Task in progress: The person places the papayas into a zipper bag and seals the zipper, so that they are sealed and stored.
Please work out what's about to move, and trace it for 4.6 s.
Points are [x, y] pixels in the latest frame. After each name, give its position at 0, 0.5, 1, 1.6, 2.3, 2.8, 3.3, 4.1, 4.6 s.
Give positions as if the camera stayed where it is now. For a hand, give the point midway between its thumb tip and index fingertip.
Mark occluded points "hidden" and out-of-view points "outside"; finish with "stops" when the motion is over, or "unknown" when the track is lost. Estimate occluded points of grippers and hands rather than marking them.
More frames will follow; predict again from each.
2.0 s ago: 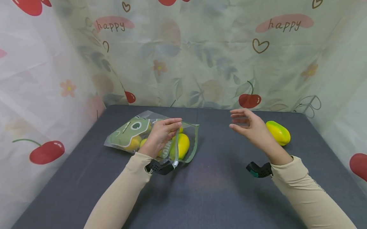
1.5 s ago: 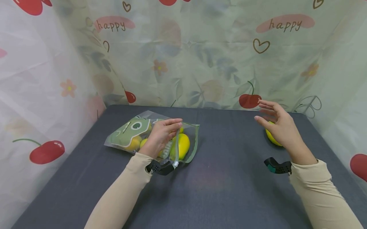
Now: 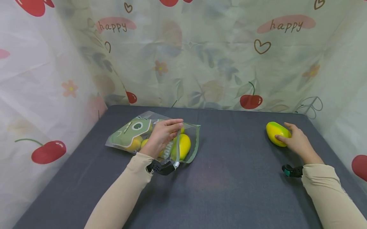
yellow-green papaya: [279, 134] [277, 134] [277, 134] [276, 129] [269, 125] [261, 124] [252, 126] [232, 133] [222, 141]
right hand: [277, 127] [276, 130] [275, 130] [275, 126] [267, 123] [260, 123] [251, 125] [232, 134] [223, 141]

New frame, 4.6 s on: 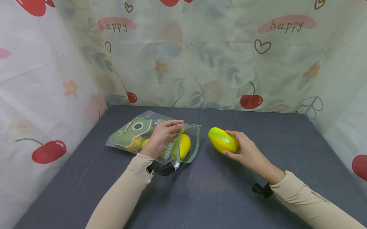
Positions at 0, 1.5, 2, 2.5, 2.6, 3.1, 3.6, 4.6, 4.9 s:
yellow-green papaya: [223, 141] [201, 154] [196, 152] [189, 148] [189, 148] [187, 146] [185, 144] [185, 141] [185, 140]
right hand: [223, 141] [201, 152] [197, 150] [193, 148] stops

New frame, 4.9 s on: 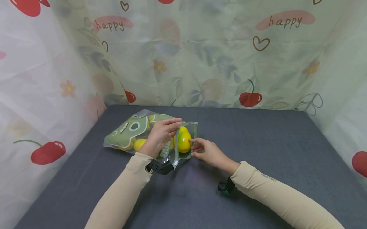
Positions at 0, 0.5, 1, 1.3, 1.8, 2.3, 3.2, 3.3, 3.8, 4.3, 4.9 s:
left hand: [182, 120] [182, 121] [181, 121] [181, 121] [181, 120] [181, 120] [182, 121] [182, 121] [174, 125] [182, 167] [186, 164]
right hand: [189, 146] [190, 147] [191, 147] [189, 151] [182, 165] [177, 160] [181, 158] [182, 159] [183, 158] [186, 157] [188, 160]

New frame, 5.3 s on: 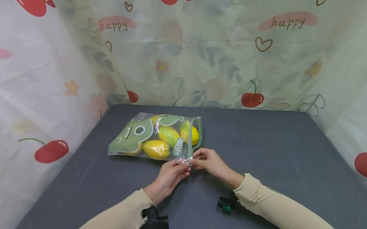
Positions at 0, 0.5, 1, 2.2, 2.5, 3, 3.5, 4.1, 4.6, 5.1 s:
clear zipper bag with green cartoon print: [157, 138] [157, 138] [158, 137] [168, 136] [170, 136] [170, 138] [171, 139] [171, 139] [180, 140] [196, 142]
left hand: [189, 160] [189, 160] [189, 161] [194, 165] [195, 167] [198, 175] [194, 165] [160, 123] [150, 117] [148, 119]
right hand: [190, 158] [191, 157] [192, 147] [211, 119] [212, 119] [212, 119] [210, 124] [210, 135] [219, 134] [233, 135]

